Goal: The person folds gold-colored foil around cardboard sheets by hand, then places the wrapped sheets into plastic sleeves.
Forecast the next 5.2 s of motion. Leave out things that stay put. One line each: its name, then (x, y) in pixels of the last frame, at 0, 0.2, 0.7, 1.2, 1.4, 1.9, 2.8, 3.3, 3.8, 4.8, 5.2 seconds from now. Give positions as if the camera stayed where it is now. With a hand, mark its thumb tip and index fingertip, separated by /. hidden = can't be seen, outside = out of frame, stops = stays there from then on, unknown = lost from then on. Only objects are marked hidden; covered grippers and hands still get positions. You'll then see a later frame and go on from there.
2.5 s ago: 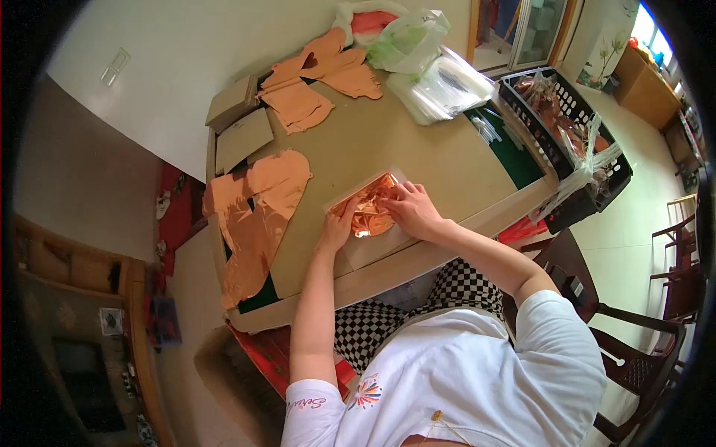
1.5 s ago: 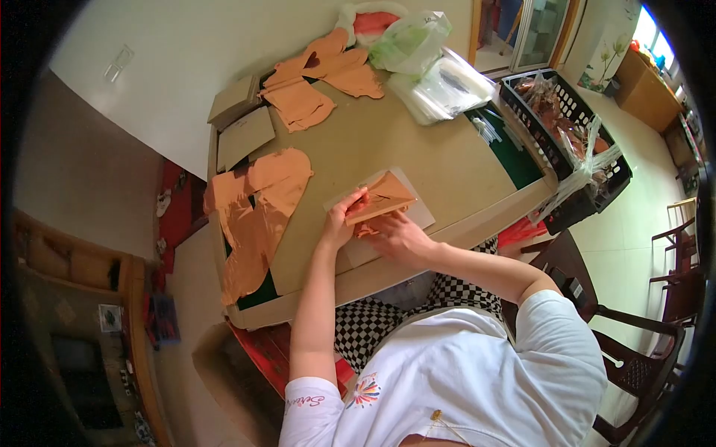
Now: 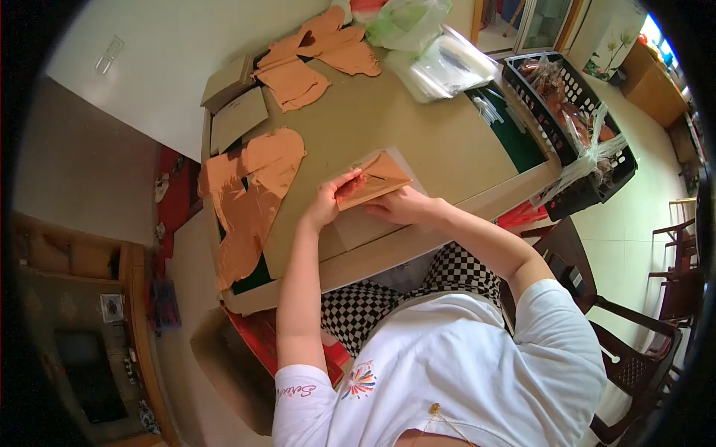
right hand: (371, 212)/(358, 197) (367, 206)/(355, 189) (364, 212)/(354, 207) (366, 214)/(358, 212) (368, 216)/(359, 215) (366, 213)/(354, 204) (368, 209)/(351, 199) (371, 211)/(357, 199) (374, 206)/(360, 189) (367, 205)/(347, 198) (365, 205)/(351, 197)

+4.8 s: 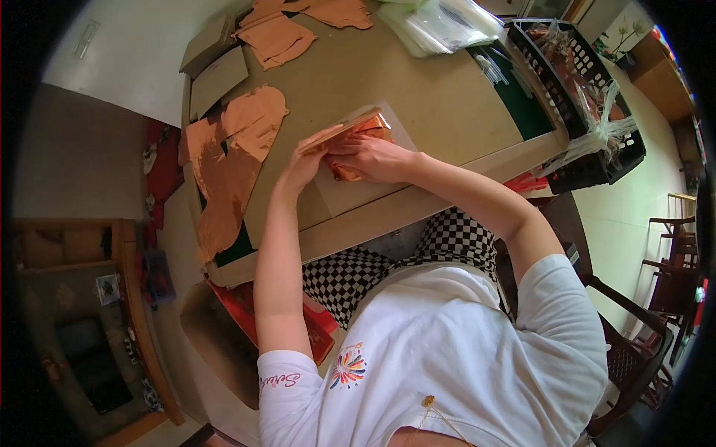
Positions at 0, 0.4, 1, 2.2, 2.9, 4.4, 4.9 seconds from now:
right hand: (354, 167)/(332, 160) (352, 167)/(336, 158) (350, 174)/(336, 170) (339, 185)/(331, 171) (360, 199)/(342, 185) (353, 186)/(338, 169) (353, 175)/(344, 161)

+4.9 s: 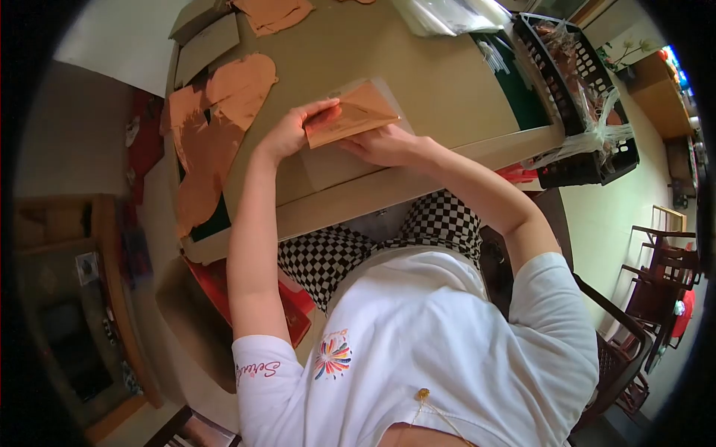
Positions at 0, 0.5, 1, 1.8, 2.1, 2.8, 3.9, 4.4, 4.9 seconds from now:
folded copper-gold foil sheet: (351, 115) (353, 114) (354, 116) (352, 136) stops
left hand: (321, 121)/(338, 103) (324, 120)/(339, 101) (324, 120)/(340, 103) (323, 135)/(329, 106) (296, 150)/(297, 127) (335, 149)/(311, 128) (330, 131)/(298, 110) (371, 128)/(352, 94) (376, 131)/(361, 95)
right hand: (342, 149)/(334, 134) (341, 143)/(332, 127) (387, 156)/(374, 141) (343, 127)/(331, 97) (339, 131)/(327, 105) (341, 130)/(330, 106) unknown

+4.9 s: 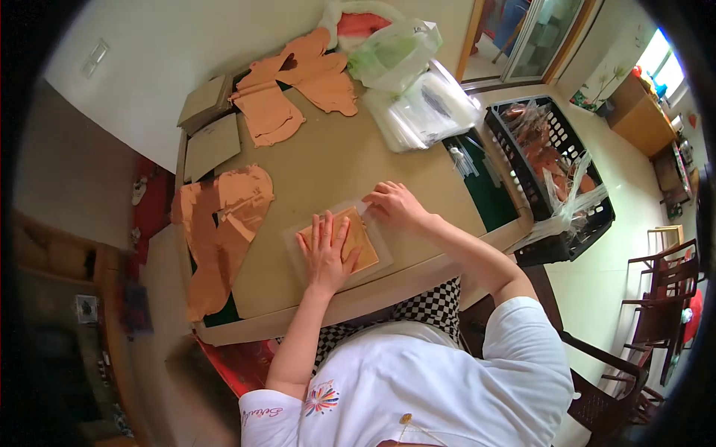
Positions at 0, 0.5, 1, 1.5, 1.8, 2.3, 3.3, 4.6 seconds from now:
right hand: (372, 207)/(369, 201) (358, 206)/(357, 205) (360, 213)/(364, 217) (365, 224)/(370, 224) (358, 233)/(348, 211) (376, 224)/(361, 209) (380, 234)/(364, 226) (367, 244)/(352, 223)

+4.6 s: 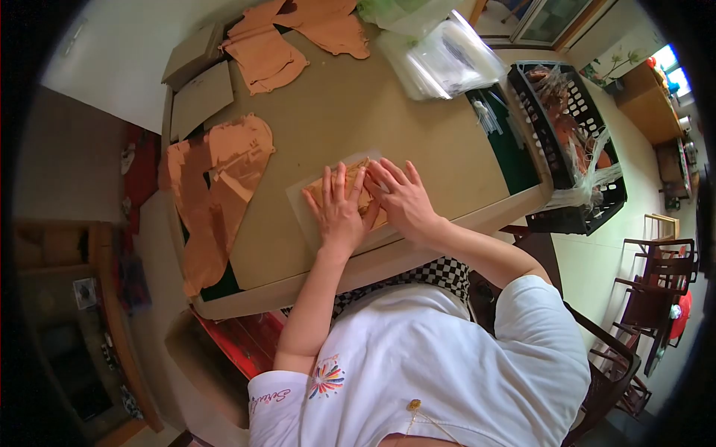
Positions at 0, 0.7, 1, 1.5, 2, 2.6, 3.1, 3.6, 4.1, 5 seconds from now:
right hand: (383, 202)/(366, 178) (379, 188)/(370, 163) (374, 180)/(365, 154) (410, 217)/(388, 209) (421, 235)/(400, 229) (367, 192)/(349, 174) (366, 193)/(349, 176) (364, 193)/(351, 175) (357, 195)/(349, 175) (358, 196)/(349, 176)

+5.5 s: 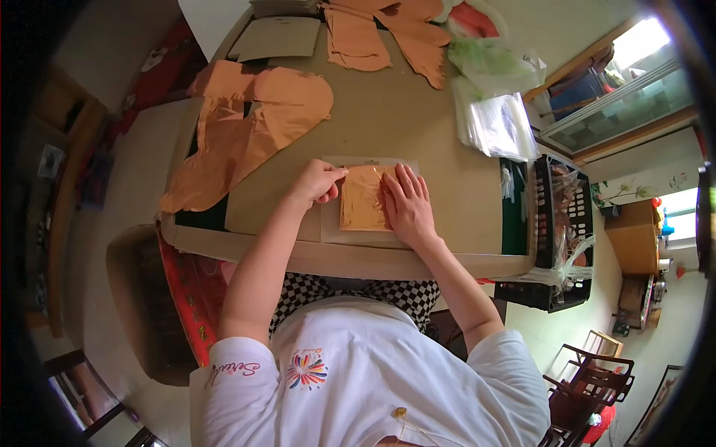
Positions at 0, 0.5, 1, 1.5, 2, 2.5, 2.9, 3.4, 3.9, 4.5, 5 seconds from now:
left hand: (344, 170)/(342, 181) (339, 162)/(340, 173) (347, 161)/(345, 171) (343, 163)/(342, 173) (345, 167)/(342, 174) (364, 184)/(362, 165) (368, 201)/(349, 161) (339, 185)/(339, 160) (346, 178)/(343, 153) (380, 205)/(380, 173) (381, 205)/(379, 173)
right hand: (388, 195)/(390, 175) (389, 195)/(390, 175) (388, 194)/(391, 174) (388, 195)/(389, 175) (388, 195)/(389, 175) (387, 195)/(389, 175) (387, 195)/(388, 175) (387, 197)/(387, 175) (387, 197)/(387, 175) (490, 136)/(497, 129) (510, 130)/(509, 128)

